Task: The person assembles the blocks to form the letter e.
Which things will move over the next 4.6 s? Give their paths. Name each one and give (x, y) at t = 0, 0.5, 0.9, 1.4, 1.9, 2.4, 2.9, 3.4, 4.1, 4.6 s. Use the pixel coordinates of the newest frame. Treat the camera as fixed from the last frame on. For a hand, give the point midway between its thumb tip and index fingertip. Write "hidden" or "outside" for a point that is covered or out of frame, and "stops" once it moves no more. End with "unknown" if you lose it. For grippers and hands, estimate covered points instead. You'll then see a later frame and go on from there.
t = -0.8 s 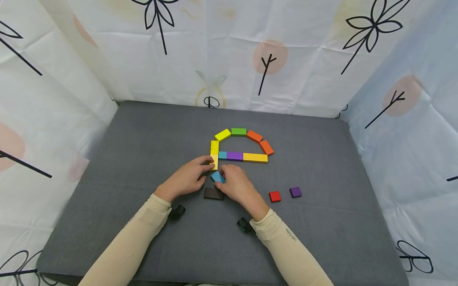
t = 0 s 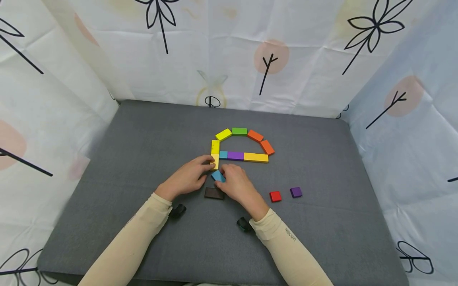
dark brown rectangular block: (214, 193) (214, 193) (214, 193) (208, 193) (212, 190) (230, 182) (234, 184) (236, 186) stops
right hand: (217, 181) (216, 180) (210, 192) (210, 197) (211, 193) (226, 184) (231, 185) (232, 188) stops

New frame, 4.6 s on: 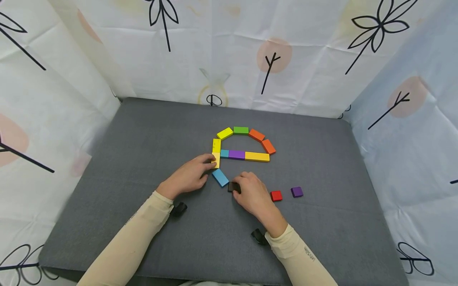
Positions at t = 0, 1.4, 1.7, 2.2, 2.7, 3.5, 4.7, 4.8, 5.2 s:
red square block: (276, 195) (276, 195) (276, 195) (277, 195) (275, 192) (261, 185) (251, 188) stops
left hand: (211, 170) (227, 189) (231, 199) stops
right hand: (232, 190) (267, 182) (274, 192) (273, 197) (272, 195) (257, 187) (247, 191) stops

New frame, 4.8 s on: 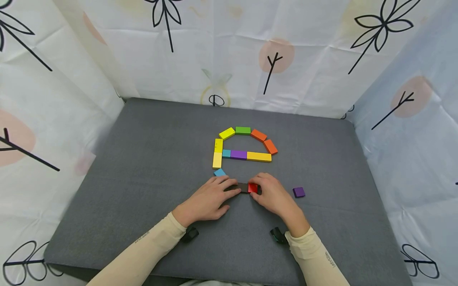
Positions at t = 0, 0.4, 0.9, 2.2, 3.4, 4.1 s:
right hand: (249, 191) (249, 191) (248, 191) (298, 186) (297, 193) (293, 188)

